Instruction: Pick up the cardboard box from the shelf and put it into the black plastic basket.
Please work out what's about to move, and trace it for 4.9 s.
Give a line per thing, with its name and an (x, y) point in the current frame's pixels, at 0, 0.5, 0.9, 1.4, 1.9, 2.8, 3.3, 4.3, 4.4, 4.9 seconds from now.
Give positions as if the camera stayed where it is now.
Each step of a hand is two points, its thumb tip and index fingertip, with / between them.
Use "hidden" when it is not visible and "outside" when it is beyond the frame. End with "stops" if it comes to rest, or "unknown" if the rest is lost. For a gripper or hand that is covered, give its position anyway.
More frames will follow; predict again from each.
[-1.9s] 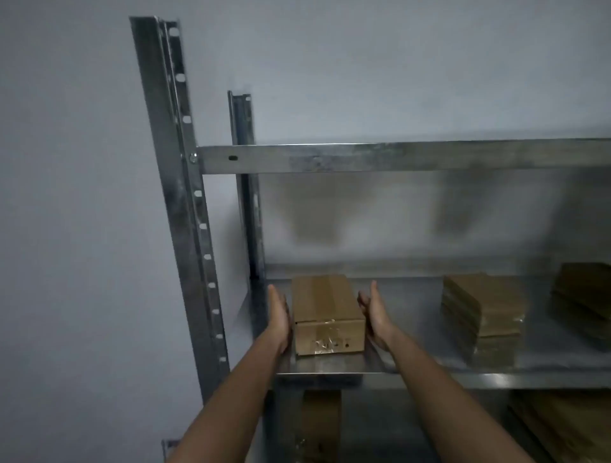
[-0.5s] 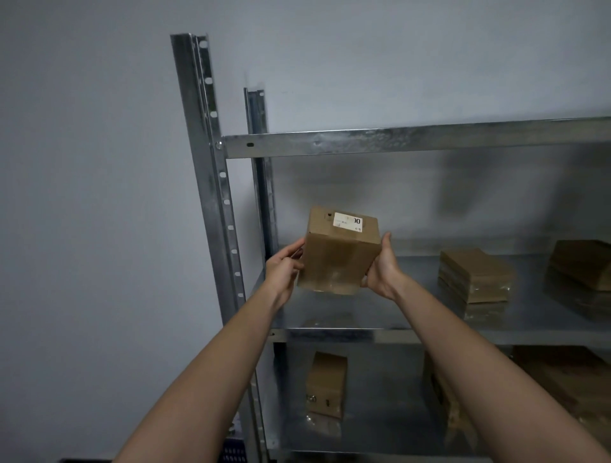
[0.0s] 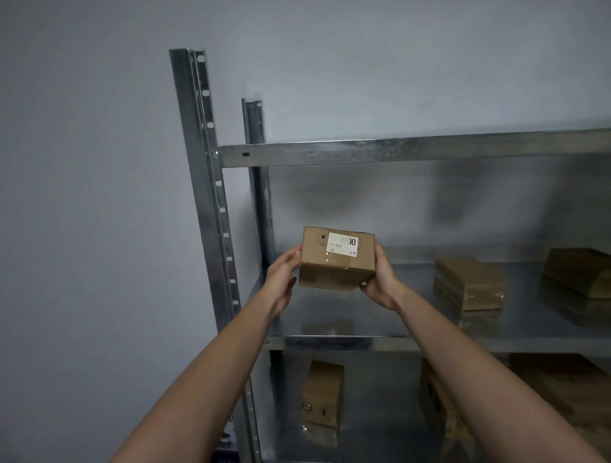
taped cardboard box with label marked 154: (337, 257) (334, 261) (326, 267) (349, 282) (496, 346) hidden outside outside outside outside
left hand: (301, 255)/(308, 247) (294, 270)/(298, 252) (278, 253)/(299, 249) (317, 271)/(321, 258) (425, 308)/(443, 303) unknown
right hand: (372, 241)/(345, 248) (364, 239)/(339, 249) (357, 251)/(339, 253) (391, 266)/(365, 266) (593, 347)/(548, 325) unknown

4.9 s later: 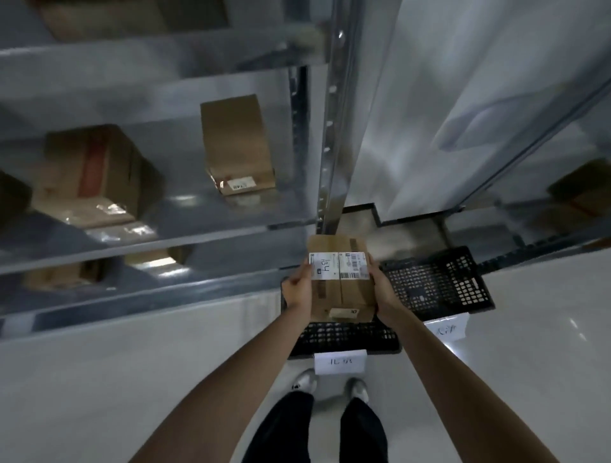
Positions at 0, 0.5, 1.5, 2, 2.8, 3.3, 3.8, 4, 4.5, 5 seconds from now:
taped cardboard box with label marked 154: (341, 278) (327, 296) (307, 305) hidden hidden hidden hidden hidden hidden hidden
left hand: (314, 266)/(313, 268) (326, 309)/(312, 306) (312, 308)/(295, 311) unknown
right hand: (365, 263)/(352, 264) (336, 284)/(328, 273) (306, 296)/(300, 288) unknown

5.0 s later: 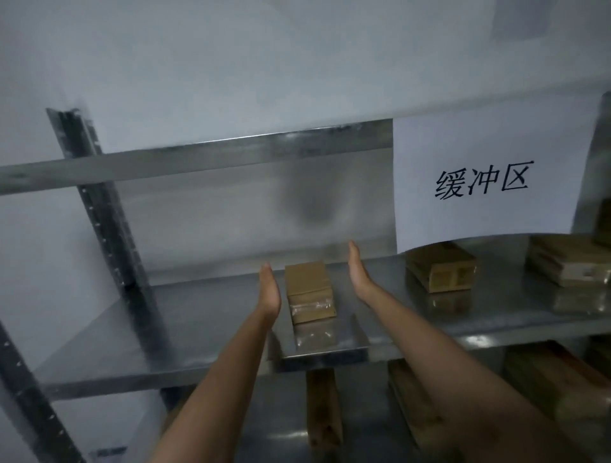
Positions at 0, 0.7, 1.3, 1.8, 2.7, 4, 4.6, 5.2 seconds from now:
small cardboard box with blue-and-white label: (309, 291) (311, 287) (294, 267) (288, 260) (275, 266) (270, 279) (304, 299) outside
left hand: (267, 263)/(265, 267) (277, 269)/(309, 276) (275, 279)/(279, 252) (260, 283)/(269, 255) (243, 292)/(254, 261) (239, 298)/(249, 277) (268, 313)/(282, 288) outside
right hand: (350, 244)/(350, 244) (329, 253)/(319, 270) (326, 241)/(299, 253) (324, 236)/(287, 252) (302, 242)/(276, 252) (286, 271)/(285, 255) (326, 298)/(333, 275) outside

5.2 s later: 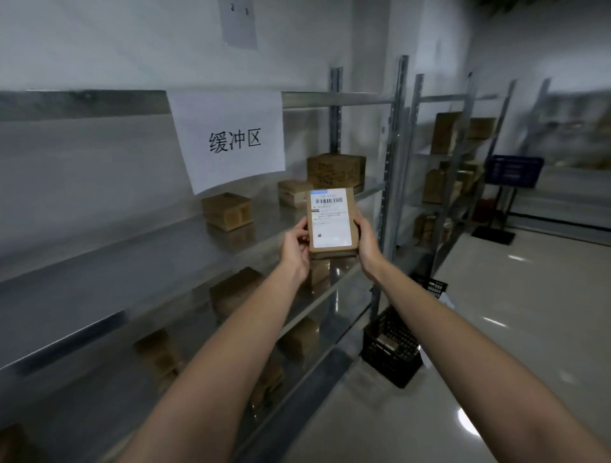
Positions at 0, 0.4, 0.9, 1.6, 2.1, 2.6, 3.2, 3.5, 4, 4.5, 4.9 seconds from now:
small cardboard box with blue-and-white label: (332, 222) (442, 223) (482, 211) (473, 193) (444, 204) (420, 218) (413, 262) (407, 296) (394, 331) (392, 336) (401, 322)
left hand: (307, 235)/(309, 221) (419, 236)/(422, 221) (464, 218)/(465, 207) (458, 199)/(457, 195) (433, 206)/(433, 208) (412, 218)/(415, 219) (410, 261)/(409, 265) (406, 296)/(406, 299) (392, 332)/(391, 335) (390, 336)/(389, 339) (399, 306)/(390, 303)
right hand: (357, 216)/(339, 216) (464, 220)/(451, 216) (502, 204)/(496, 200) (482, 190)/(475, 186) (451, 199)/(444, 198) (423, 217)/(416, 218) (415, 256)/(410, 256) (409, 292)/(403, 292) (393, 326)/(389, 327) (394, 332)/(391, 330) (402, 303)/(395, 299)

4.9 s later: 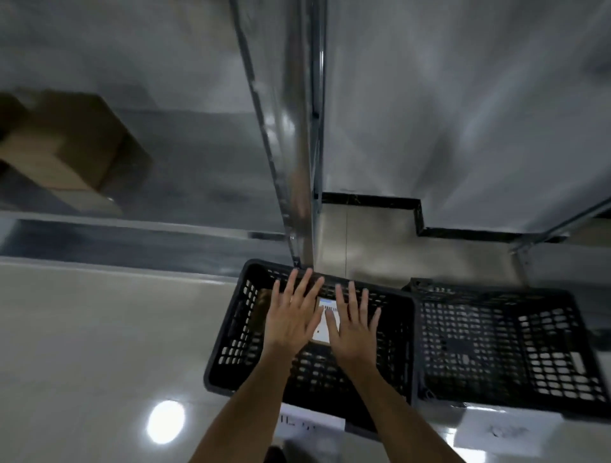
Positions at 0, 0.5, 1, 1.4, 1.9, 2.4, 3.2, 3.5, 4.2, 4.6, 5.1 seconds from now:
left hand: (318, 307)/(314, 277) (37, 47)/outside unknown

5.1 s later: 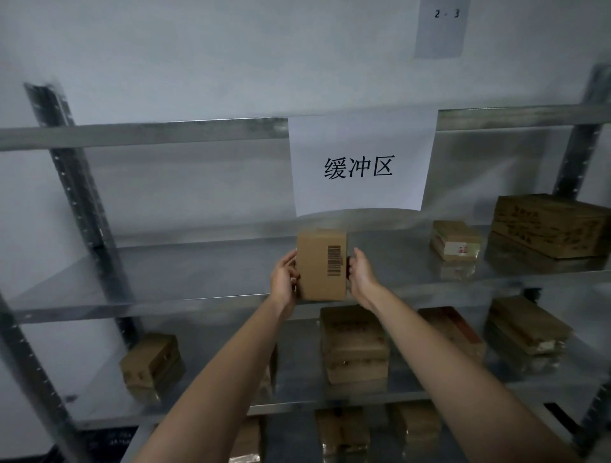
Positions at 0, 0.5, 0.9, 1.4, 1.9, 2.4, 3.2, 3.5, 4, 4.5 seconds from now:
small cardboard box with yellow-cornered handwritten label: (322, 264) (292, 268) (275, 271) (289, 271) (311, 267) (448, 288) outside outside outside outside
left hand: (294, 274)/(301, 256) (253, 273)/(263, 269) (244, 267)/(248, 255) (261, 288)/(258, 259) (277, 275)/(286, 249) (410, 280)/(418, 267) outside outside outside outside
right hand: (355, 251)/(337, 258) (321, 250)/(298, 260) (311, 262)/(288, 263) (315, 254)/(311, 242) (338, 258)/(325, 255) (492, 281)/(460, 273) outside outside outside outside

